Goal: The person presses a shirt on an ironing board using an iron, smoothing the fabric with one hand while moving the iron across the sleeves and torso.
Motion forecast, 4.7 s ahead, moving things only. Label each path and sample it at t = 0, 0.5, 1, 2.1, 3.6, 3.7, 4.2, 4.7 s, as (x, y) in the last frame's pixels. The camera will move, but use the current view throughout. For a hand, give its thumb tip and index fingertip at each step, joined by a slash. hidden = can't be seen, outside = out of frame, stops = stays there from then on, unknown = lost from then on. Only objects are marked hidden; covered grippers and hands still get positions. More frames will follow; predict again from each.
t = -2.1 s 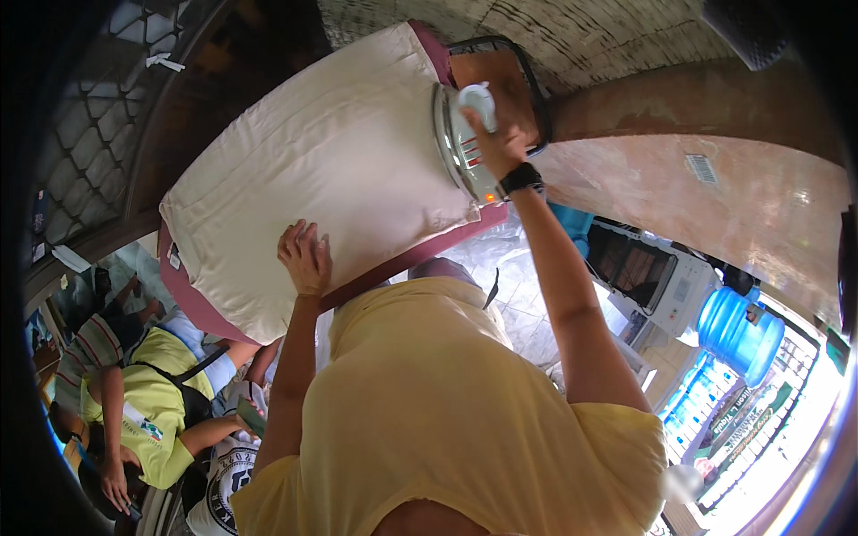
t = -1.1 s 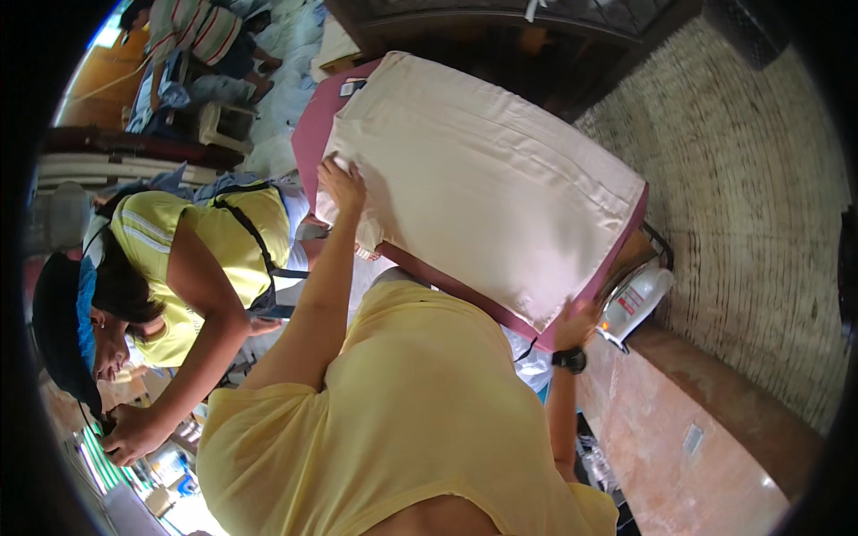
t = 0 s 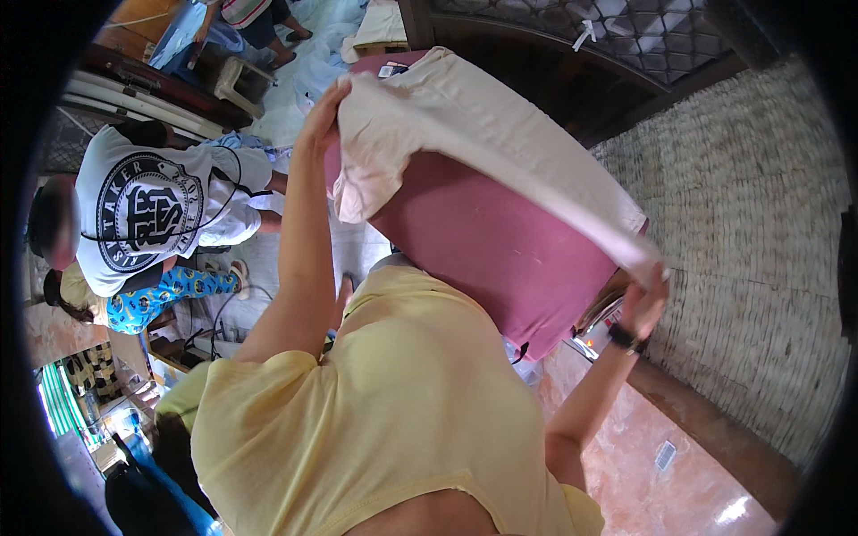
cream short-sleeved shirt: (489, 150) (600, 75) (425, 286) (483, 265) (496, 279) (497, 279) (499, 276) (498, 298)
left hand: (350, 81)/(362, 78) outside (237, 277)/(253, 250) (497, 183)/(508, 179) (607, 291)/(611, 290) (608, 292)/(611, 288) (612, 292)/(614, 289) (605, 294)/(610, 291)
right hand: (659, 267)/(656, 257) (811, 261)/(808, 241) (579, 447)/(586, 435) (600, 289)/(608, 294) (522, 361)/(531, 360) (521, 359)/(531, 357) (530, 358)/(536, 359) (532, 377)/(539, 384)

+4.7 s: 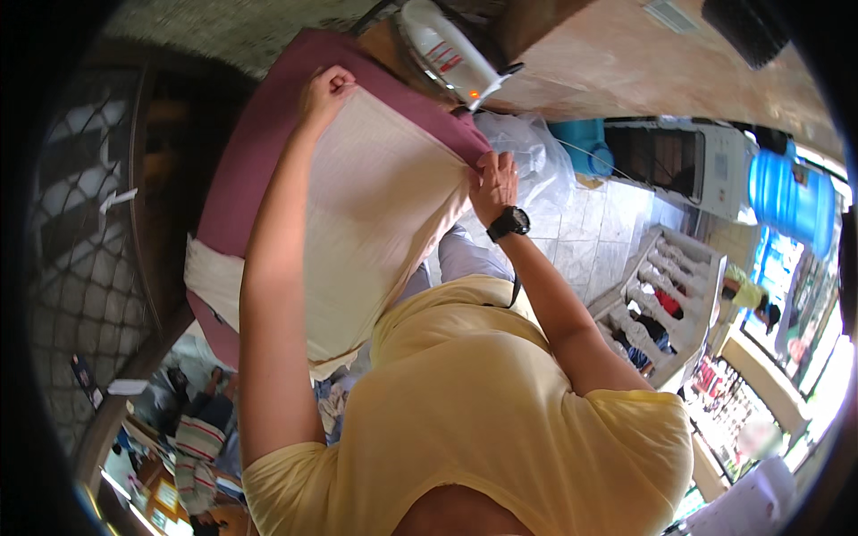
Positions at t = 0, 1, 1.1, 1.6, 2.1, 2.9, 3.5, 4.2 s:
white and chrome clothes iron: (448, 56) (402, 151) (396, 148) (401, 119) (357, 144) (279, 257) (283, 322) (287, 333)
cream short-sleeved shirt: (369, 221) (354, 240) (349, 244) (314, 254) (333, 257) (347, 258) (342, 280) (337, 288)
left hand: (353, 86)/(348, 81) (362, 83)/(357, 75) (356, 76)/(352, 68) (374, 175)/(357, 154) (268, 235)/(258, 234) (254, 313)/(246, 317) (272, 329)/(263, 328) (319, 360)/(318, 363)
right hand: (471, 169)/(481, 158) (388, 177)/(420, 151) (386, 162)/(417, 142) (380, 119)/(415, 96) (360, 160)/(354, 121) (278, 277)/(263, 246) (287, 341)/(275, 310) (288, 347)/(281, 317)

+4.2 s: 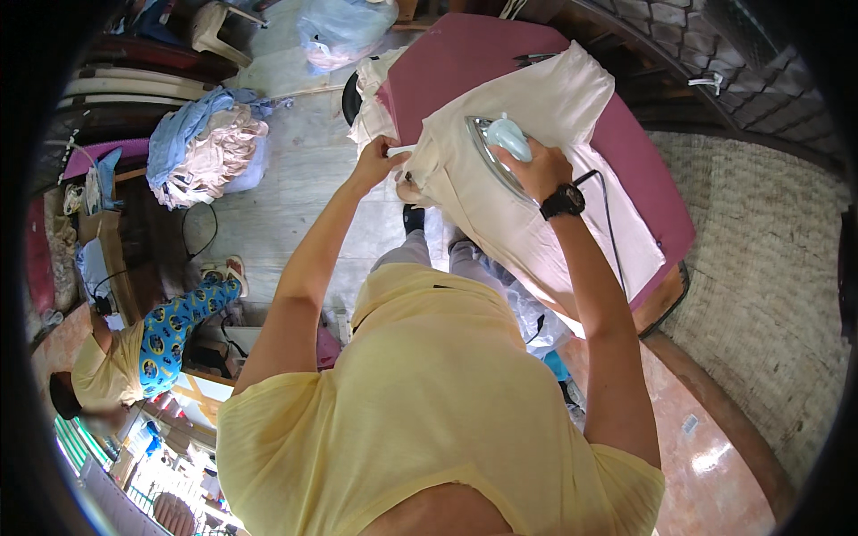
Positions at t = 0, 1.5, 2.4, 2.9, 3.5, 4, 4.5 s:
white and chrome clothes iron: (507, 153) (450, 108) (470, 154) (591, 284) (573, 280) (606, 307) (575, 223)
cream short-sleeved shirt: (516, 208) (538, 175) (544, 196) (541, 200) (545, 198) (548, 203) (529, 219)
left hand: (404, 150)/(393, 145) (409, 109)/(408, 110) (403, 95)/(400, 99) (446, 101)/(436, 92) (445, 101)/(426, 97) (477, 78)/(457, 68) (569, 133)/(577, 129)
right hand: (496, 153)/(523, 151) (435, 105)/(466, 111) (457, 152)/(468, 158) (594, 292)/(594, 293) (568, 292)/(569, 292) (613, 312)/(612, 311) (556, 224)/(574, 215)

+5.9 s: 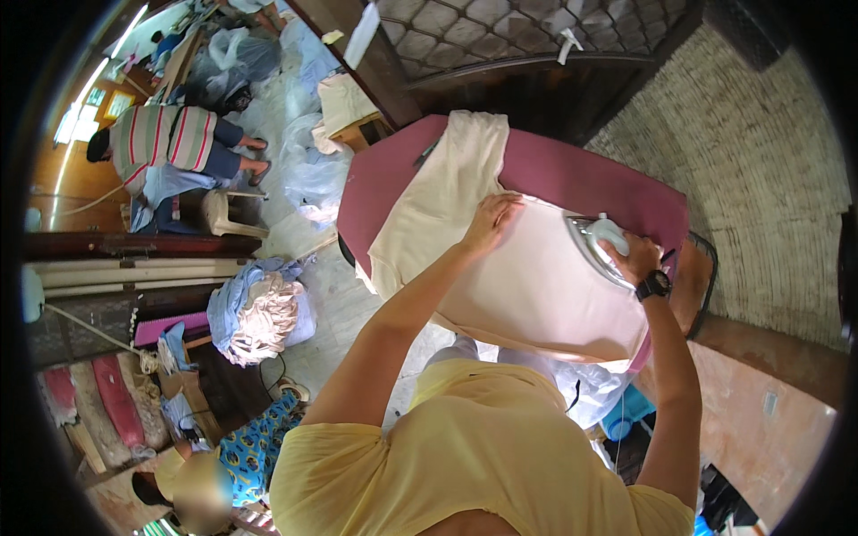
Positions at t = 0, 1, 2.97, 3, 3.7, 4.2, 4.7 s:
white and chrome clothes iron: (603, 249) (492, 286) (662, 309) (663, 304) (664, 293) (650, 312) (606, 309)
cream short-sleeved shirt: (516, 275) (536, 258) (565, 285) (567, 285) (564, 282) (555, 283) (550, 278)
left hand: (513, 213)/(517, 201) (459, 188)/(473, 183) (644, 238)/(637, 225) (646, 234)/(638, 223) (618, 238)/(618, 225) (624, 227)/(625, 221) (627, 208)/(628, 205)
right hand: (600, 243)/(612, 233) (475, 288)/(482, 292) (653, 305)/(659, 307) (654, 295)/(660, 300) (655, 279)/(661, 289) (640, 315)/(643, 311) (582, 317)/(586, 317)

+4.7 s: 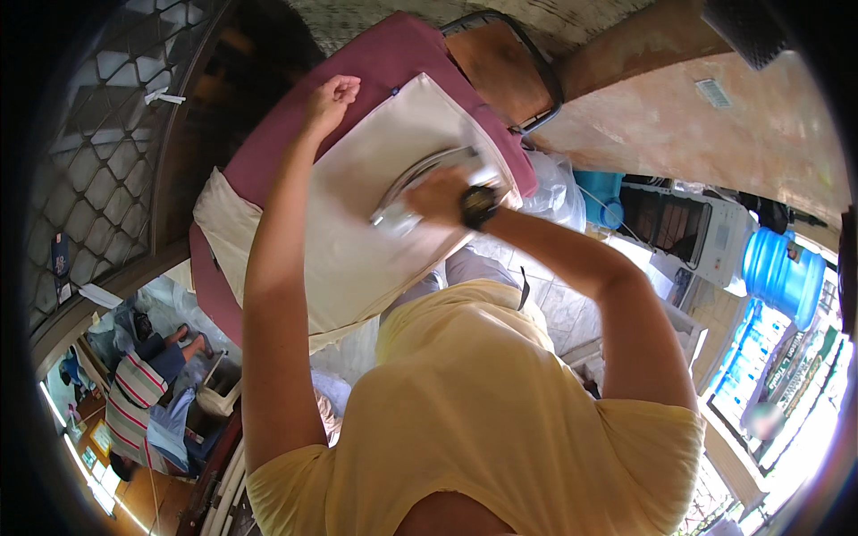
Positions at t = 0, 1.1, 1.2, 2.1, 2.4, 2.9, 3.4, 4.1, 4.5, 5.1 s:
white and chrome clothes iron: (424, 188) (514, 68) (517, 66) (517, 80) stops
cream short-sleeved shirt: (359, 221) (327, 249) (332, 251) (312, 306) (286, 400) (312, 397) (294, 298) (376, 273) (396, 221) (356, 207)
left hand: (361, 86)/(363, 81) (422, 145)/(427, 129) (419, 154)/(423, 136) (414, 318)/(387, 317) (366, 334)/(373, 319) (273, 457)/(262, 450) unknown
right hand: (423, 210)/(428, 205) (489, 41)/(522, 32) (494, 41)/(526, 25) (214, 326)/(194, 304) (164, 472)/(141, 457) unknown

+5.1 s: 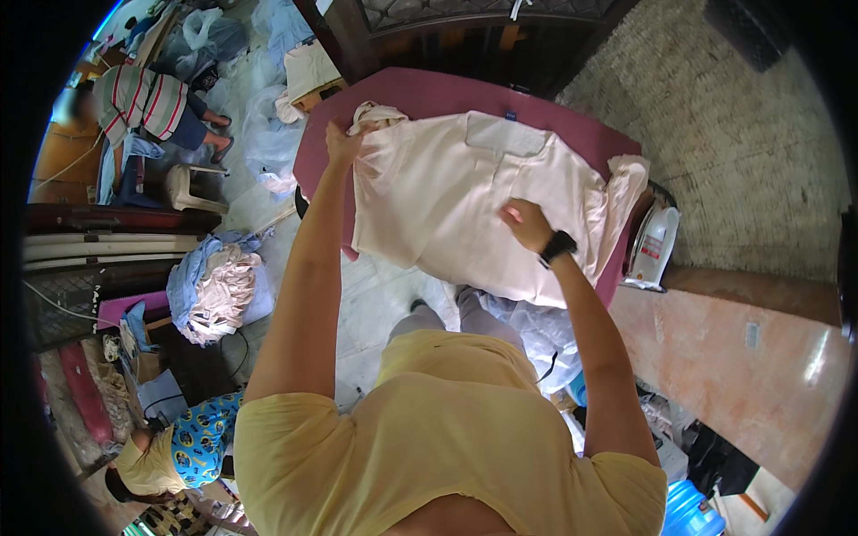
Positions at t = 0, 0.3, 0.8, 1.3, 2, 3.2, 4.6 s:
white and chrome clothes iron: (653, 244) (653, 244) (653, 244) (653, 244) (653, 244) (659, 266) (567, 176)
cream short-sleeved shirt: (476, 208) (477, 212) (473, 200) (478, 201) (505, 208) (539, 217) (494, 198)
small dark thread snips: (394, 109) (394, 109) (376, 128) (393, 85) (405, 79) stops
left hand: (359, 127)/(338, 119) (327, 126)/(304, 130) (366, 155)/(357, 144) (354, 130)/(350, 131) (549, 186)/(561, 175) (581, 179)/(586, 167) (538, 121)/(545, 119)
right hand: (501, 215)/(503, 214) (453, 142)/(451, 140) (390, 132)/(391, 128) (394, 96)/(403, 91) (609, 218)/(623, 208) (675, 242)/(668, 260) (568, 148)/(578, 163)

